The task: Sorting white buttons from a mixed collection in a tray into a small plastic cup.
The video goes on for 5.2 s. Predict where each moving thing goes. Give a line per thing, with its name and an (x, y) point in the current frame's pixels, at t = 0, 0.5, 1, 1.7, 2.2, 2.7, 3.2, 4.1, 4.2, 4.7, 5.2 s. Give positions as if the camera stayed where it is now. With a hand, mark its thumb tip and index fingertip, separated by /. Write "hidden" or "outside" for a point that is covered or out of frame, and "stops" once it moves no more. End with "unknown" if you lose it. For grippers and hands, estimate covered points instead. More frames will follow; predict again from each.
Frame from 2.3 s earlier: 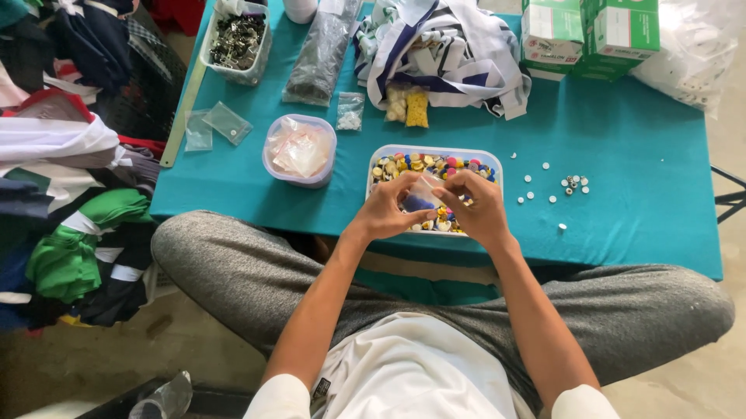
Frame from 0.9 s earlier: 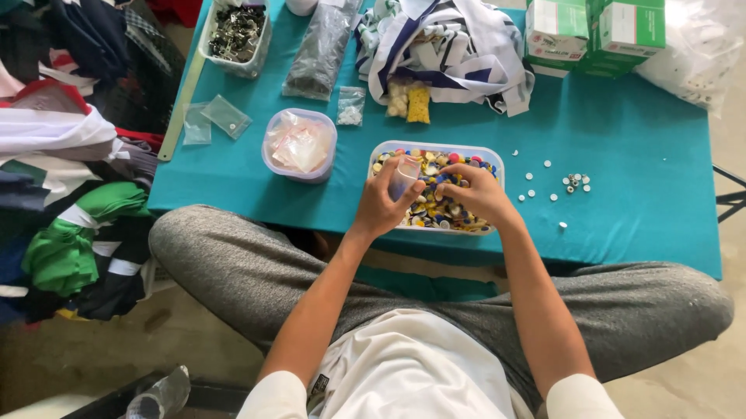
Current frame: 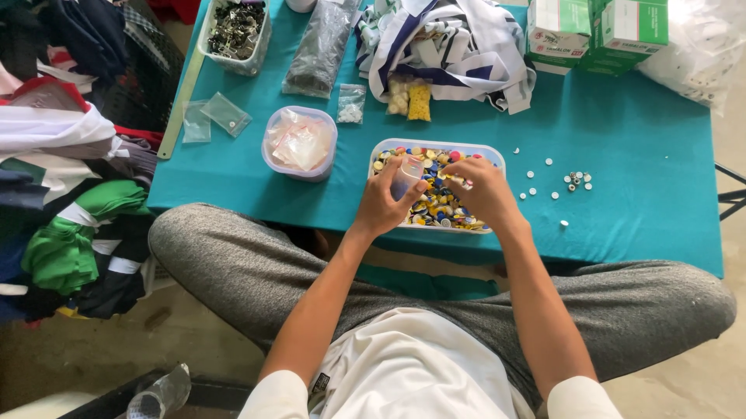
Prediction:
small clear zip bag with blue buttons: (406, 178) (413, 184) (420, 190) (406, 178) (408, 180) (416, 186) stops
left hand: (429, 183)/(417, 169) (436, 189)/(425, 172) (441, 200)/(430, 179) (427, 178)/(417, 166) (429, 180)/(417, 170) (439, 194)/(427, 173) (439, 196)/(428, 177) (435, 189)/(426, 174) stops
right hand: (449, 182)/(440, 172) (448, 176)/(446, 169) (450, 175)/(444, 171) (425, 194)/(417, 186) (452, 181)/(450, 165) (448, 176)/(450, 164) (450, 174)/(446, 162) (461, 171)/(452, 167) (466, 164)/(453, 164) (456, 178)/(455, 162) (433, 181)/(435, 176)

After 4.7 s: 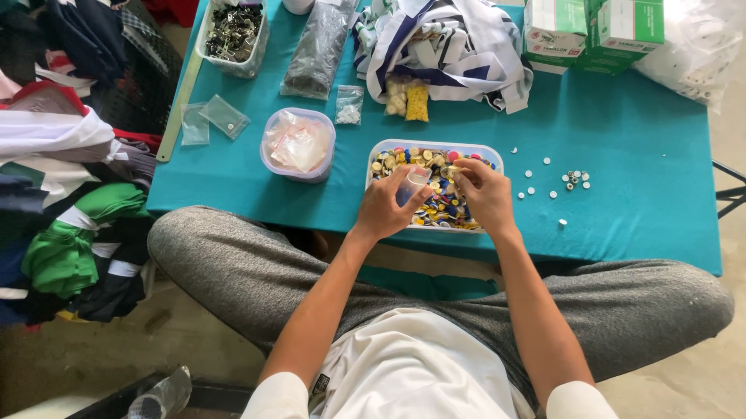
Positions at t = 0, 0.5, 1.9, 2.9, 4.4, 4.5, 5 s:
left hand: (433, 190)/(425, 175) (433, 189)/(426, 175) (438, 194)/(428, 177) (439, 196)/(431, 176) (443, 206)/(434, 180) (440, 202)/(432, 178) (436, 196)/(430, 177)
right hand: (456, 177)/(455, 162) (433, 180)/(434, 176) (456, 180)/(457, 174) (448, 191)/(440, 181) (441, 187)/(438, 177) (451, 176)/(446, 168) (440, 190)/(434, 181)

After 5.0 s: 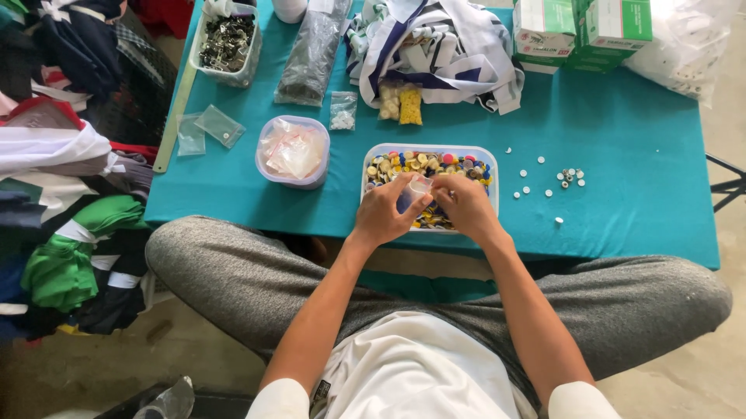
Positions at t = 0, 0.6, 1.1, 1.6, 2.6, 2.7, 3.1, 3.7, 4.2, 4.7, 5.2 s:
left hand: (430, 198)/(423, 178) (430, 196)/(423, 177) (430, 195)/(422, 178) (437, 205)/(425, 180) (425, 190)/(419, 170) (426, 192)/(417, 168) (427, 191)/(414, 164) (431, 196)/(419, 179) (433, 198)/(421, 183) (432, 197)/(418, 178) (429, 196)/(415, 179)
right hand: (435, 191)/(429, 182) (452, 179)/(449, 163) (453, 193)/(446, 187) (440, 189)/(445, 174) (452, 185)/(445, 174) (458, 176)/(448, 166) (455, 186)/(448, 167) (456, 180)/(444, 173) (454, 178)/(455, 167) (449, 173)/(443, 169) (441, 190)/(434, 182)

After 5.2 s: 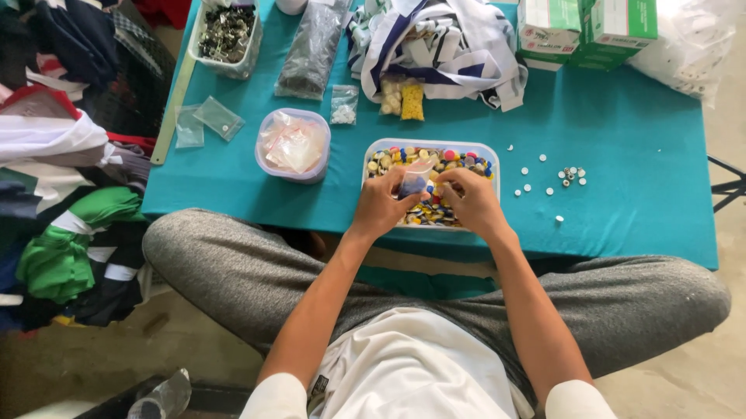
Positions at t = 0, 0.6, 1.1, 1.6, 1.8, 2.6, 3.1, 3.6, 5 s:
left hand: (430, 193)/(416, 176) (424, 187)/(415, 173) (435, 194)/(418, 175) (433, 192)/(418, 157) (431, 192)/(421, 171) (432, 190)/(422, 174) stops
right hand: (442, 187)/(435, 179) (457, 176)/(449, 161) (457, 179)/(453, 160) (451, 178)/(453, 165) (445, 184)/(450, 171) (459, 179)/(448, 169) (442, 179)/(443, 167) (443, 182)/(441, 174) (530, 157)/(526, 154)

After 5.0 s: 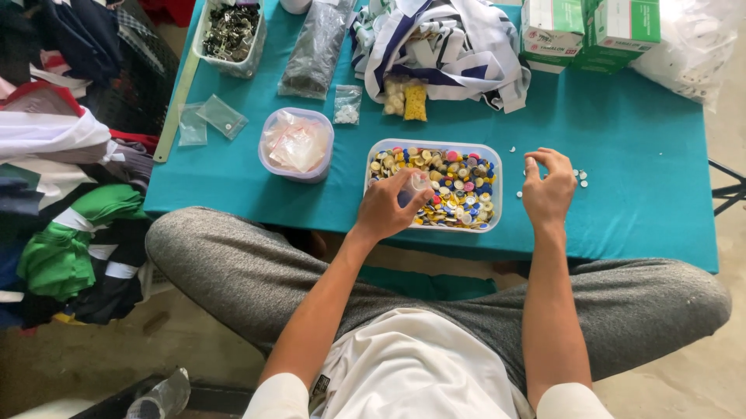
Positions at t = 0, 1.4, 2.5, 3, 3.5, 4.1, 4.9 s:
left hand: (432, 192)/(426, 178) (429, 187)/(412, 167) (431, 190)/(422, 165) (435, 199)/(432, 178) (434, 195)/(430, 179) (436, 197)/(427, 172) (435, 197)/(424, 170)
right hand: (531, 158)/(527, 155) (432, 184)/(432, 168) (449, 188)/(443, 176) (447, 181)/(450, 167) (455, 179)/(446, 165) (444, 209)/(435, 182) (449, 184)/(443, 166)

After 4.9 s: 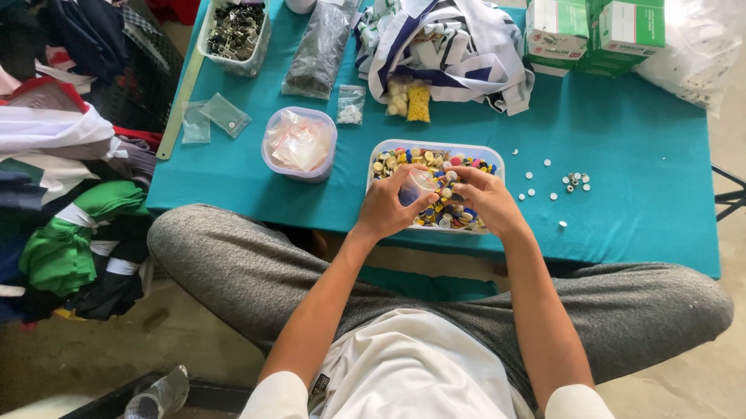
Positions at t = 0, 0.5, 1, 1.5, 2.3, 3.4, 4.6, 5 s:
left hand: (438, 198)/(428, 170) (437, 197)/(428, 172) (438, 198)/(428, 171) (438, 194)/(427, 176) (439, 197)/(427, 189) (440, 196)/(428, 187) (443, 205)/(432, 189) (444, 205)/(436, 186)
right hand: (452, 185)/(446, 167) (459, 178)/(449, 163) (459, 178)/(451, 174) (448, 179)/(452, 172) (448, 194)/(441, 185) (451, 190)/(452, 168) (439, 193)/(447, 187) (435, 200)/(433, 191)

